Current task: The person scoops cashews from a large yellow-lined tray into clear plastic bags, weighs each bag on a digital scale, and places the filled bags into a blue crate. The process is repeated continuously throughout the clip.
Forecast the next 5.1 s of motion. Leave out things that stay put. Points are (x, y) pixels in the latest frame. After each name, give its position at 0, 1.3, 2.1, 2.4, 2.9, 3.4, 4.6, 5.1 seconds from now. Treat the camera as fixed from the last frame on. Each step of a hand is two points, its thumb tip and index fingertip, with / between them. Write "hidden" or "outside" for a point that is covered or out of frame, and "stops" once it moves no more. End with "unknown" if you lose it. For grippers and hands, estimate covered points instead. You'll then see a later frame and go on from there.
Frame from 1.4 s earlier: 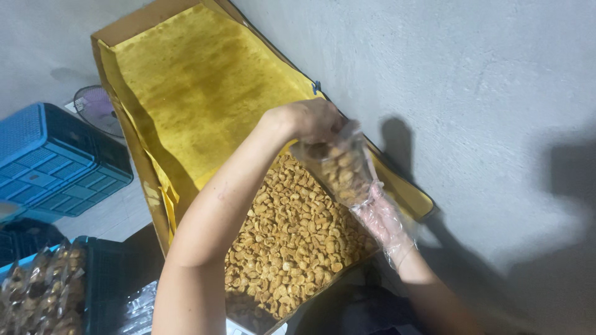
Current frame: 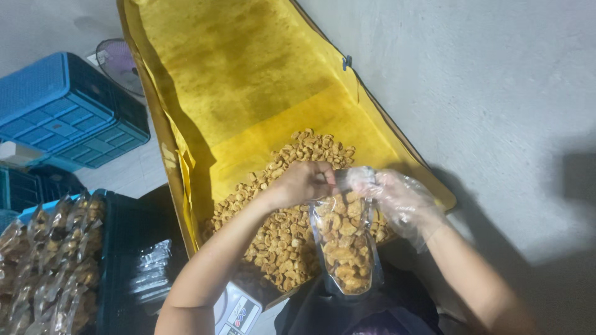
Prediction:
clear bag of cashews: (345, 237) (321, 253) (300, 203) (297, 197) (228, 227) (183, 295) (185, 298) (149, 284)
left hand: (337, 189)/(330, 191) (258, 215)/(254, 222) (282, 172)/(289, 180) (273, 179)/(290, 169) (206, 222)/(218, 209) (159, 307)/(163, 280) (192, 305)/(160, 271) (103, 309)/(95, 294)
right hand: (356, 191)/(352, 184) (321, 203)/(326, 205) (351, 174)/(346, 174) (352, 189)/(348, 192) (337, 214)/(336, 218) (338, 228)/(334, 228) (329, 226)/(324, 229) (311, 229)/(309, 226)

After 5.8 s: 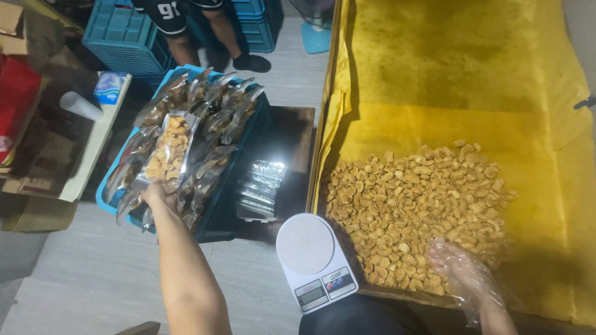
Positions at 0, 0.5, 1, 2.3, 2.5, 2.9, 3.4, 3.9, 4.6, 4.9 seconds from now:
pile of loose cashews: (414, 214) (414, 214) (414, 214) (426, 226) (421, 227) (413, 236) (419, 241) (432, 249) (436, 259) (433, 241)
left hand: (156, 170)/(152, 175) (323, 160)/(322, 163) (398, 205)/(389, 212) (382, 279)/(381, 271) (382, 281)/(380, 274) (390, 284)/(386, 276) (395, 285)/(390, 278) (395, 283)/(391, 274) (394, 294)/(389, 282) (396, 295)/(390, 282)
right hand: (442, 248)/(437, 242) (451, 254)/(443, 244) (466, 265)/(457, 254) (453, 158)/(454, 151) (451, 212)/(442, 197) (413, 165)/(421, 148) (378, 166)/(385, 149) (390, 228)/(382, 227) (382, 236)/(377, 234) (338, 231)/(329, 221)

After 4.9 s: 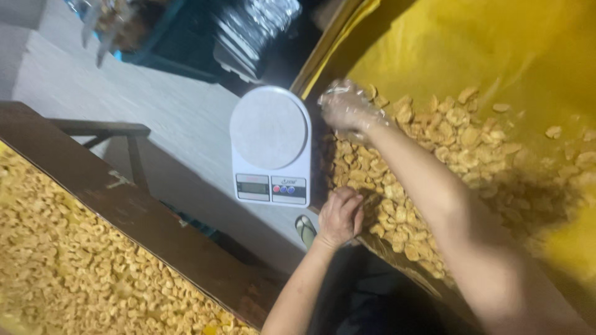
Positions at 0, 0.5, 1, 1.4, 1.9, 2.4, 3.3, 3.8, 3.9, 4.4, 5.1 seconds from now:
pile of loose cashews: (438, 172) (437, 182) (437, 190) (446, 174) (479, 185) (512, 204) (492, 196) (476, 191) (475, 192) (444, 193) (399, 175)
left hand: (360, 209)/(358, 196) (366, 214)/(364, 204) (365, 215)/(364, 205) (363, 215)/(363, 207) (357, 208)/(359, 197) (357, 201)/(360, 190) (365, 201)/(366, 187) (368, 194)/(368, 184) (369, 196)/(369, 188) (220, 66)/(194, 52) (231, 82)/(233, 80)
right hand: (327, 119)/(324, 103) (329, 126)/(342, 110) (375, 198)/(364, 172) (319, 148)/(312, 130) (391, 219)/(379, 191) outside (399, 114)/(410, 92) (421, 206)/(422, 187) (437, 213)/(433, 199) (416, 197)/(443, 180) (382, 124)/(376, 114)

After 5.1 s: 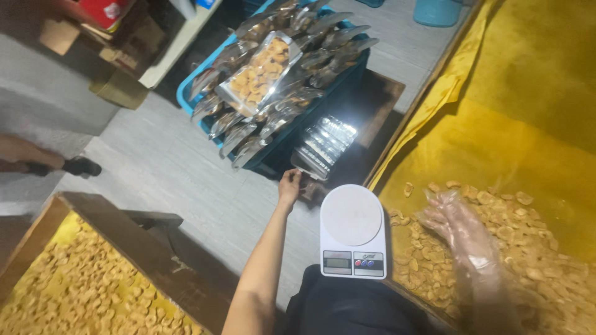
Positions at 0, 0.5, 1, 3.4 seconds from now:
clear bag of cashews: (261, 73) (261, 73) (261, 73) (278, 121)
blue crate of filled bags: (275, 86) (275, 86) (275, 86) (233, 85)
left hand: (299, 169)/(298, 167) (363, 233)/(368, 210) (303, 215)/(309, 208) (178, 137)/(179, 135)
right hand: (451, 203)/(439, 196) (370, 171)/(345, 163) (218, 174)/(201, 153) unknown

